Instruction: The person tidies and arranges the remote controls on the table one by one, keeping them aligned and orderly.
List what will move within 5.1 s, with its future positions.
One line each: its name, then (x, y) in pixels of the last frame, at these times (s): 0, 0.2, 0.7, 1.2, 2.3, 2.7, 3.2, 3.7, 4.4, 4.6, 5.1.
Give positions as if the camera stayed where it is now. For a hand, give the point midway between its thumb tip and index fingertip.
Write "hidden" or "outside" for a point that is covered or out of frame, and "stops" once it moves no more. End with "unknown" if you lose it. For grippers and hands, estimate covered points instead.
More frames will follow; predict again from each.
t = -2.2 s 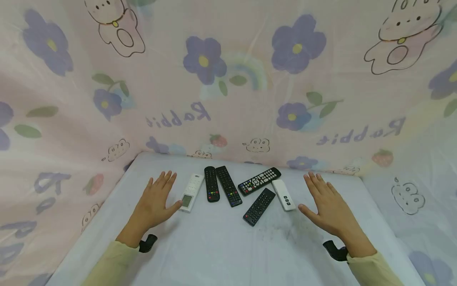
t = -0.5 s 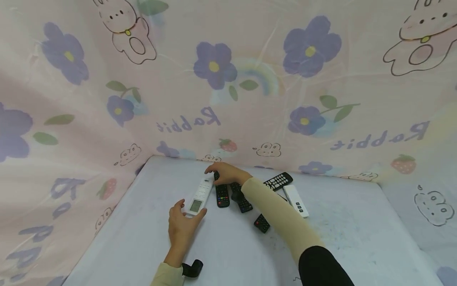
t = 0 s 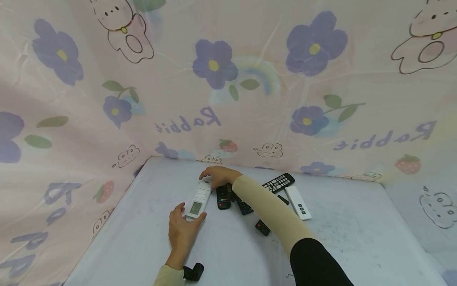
white remote with display: (200, 199) (200, 198) (200, 198) (200, 199) (204, 194) (209, 193) (213, 192) (214, 194) (211, 194) (213, 195) (212, 199)
left hand: (195, 210) (195, 211) (196, 213) (196, 215) (199, 208) (198, 205) (198, 202) (196, 199) (192, 193) stops
right hand: (206, 186) (207, 185) (208, 186) (207, 186) (216, 181) (222, 182) (230, 186) (234, 192) (232, 198) (233, 200) (229, 208)

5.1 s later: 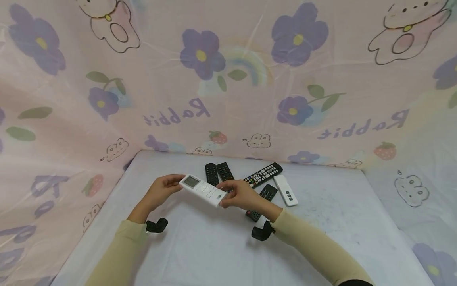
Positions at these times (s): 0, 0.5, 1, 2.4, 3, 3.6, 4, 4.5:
white remote with display: (203, 190) (199, 197) (194, 204) (187, 211) stops
left hand: (186, 182) (186, 182) (188, 186) (190, 191) (190, 193) (189, 190) (197, 177) (206, 170)
right hand: (220, 198) (211, 210) (203, 221) (189, 230) (188, 232) (195, 228) (215, 200) (216, 196)

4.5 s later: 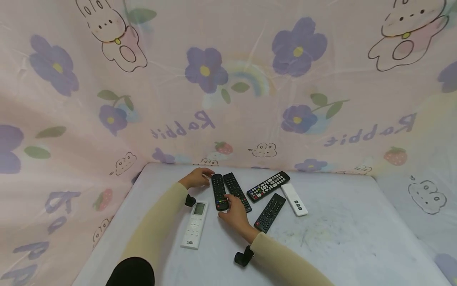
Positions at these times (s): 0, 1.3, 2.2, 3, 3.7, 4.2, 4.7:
black remote with rounded ends: (219, 191) (217, 191) (220, 191) (220, 192) (225, 196) (224, 212) (216, 220)
left hand: (213, 180) (212, 179) (211, 181) (207, 185) (208, 204) (213, 230) (208, 242)
right hand: (223, 206) (222, 204) (232, 203) (240, 199) (248, 194) (241, 197) (227, 201)

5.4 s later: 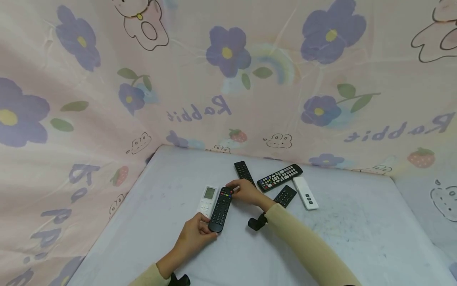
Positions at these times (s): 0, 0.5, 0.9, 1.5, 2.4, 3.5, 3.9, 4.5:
left hand: (215, 231) (215, 230) (215, 228) (216, 228) (214, 186) (236, 168) (238, 167) (239, 169)
right hand: (230, 193) (227, 194) (227, 193) (227, 193) (252, 179) (256, 194) (255, 196) (257, 197)

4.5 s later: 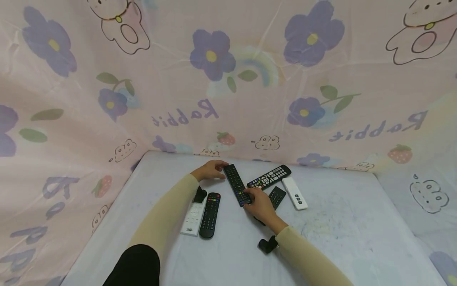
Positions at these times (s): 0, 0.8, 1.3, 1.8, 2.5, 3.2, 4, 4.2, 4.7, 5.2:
long black rectangular remote: (238, 185) (236, 185) (236, 186) (234, 187) (235, 186) (239, 186) (240, 191) (238, 192) (235, 195) (232, 202)
left hand: (229, 172) (227, 170) (226, 169) (222, 172) (218, 179) (218, 185) (218, 199) (217, 200) (217, 208) (221, 221)
right hand: (247, 200) (247, 200) (246, 201) (248, 202) (258, 195) (267, 190) (267, 186) (265, 185) (260, 183) (251, 182)

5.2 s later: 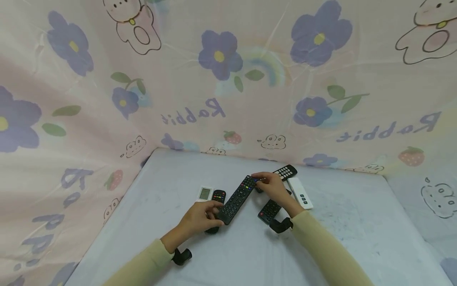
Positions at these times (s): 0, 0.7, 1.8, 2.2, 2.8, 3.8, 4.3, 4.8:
long black rectangular remote: (237, 199) (232, 206) (228, 210) (228, 211) (229, 213) (228, 207) stops
left hand: (226, 218) (227, 226) (226, 230) (226, 230) (228, 231) (253, 217) (268, 215) (270, 216)
right hand: (256, 181) (243, 187) (237, 193) (236, 194) (236, 196) (260, 188) (282, 191) (283, 192)

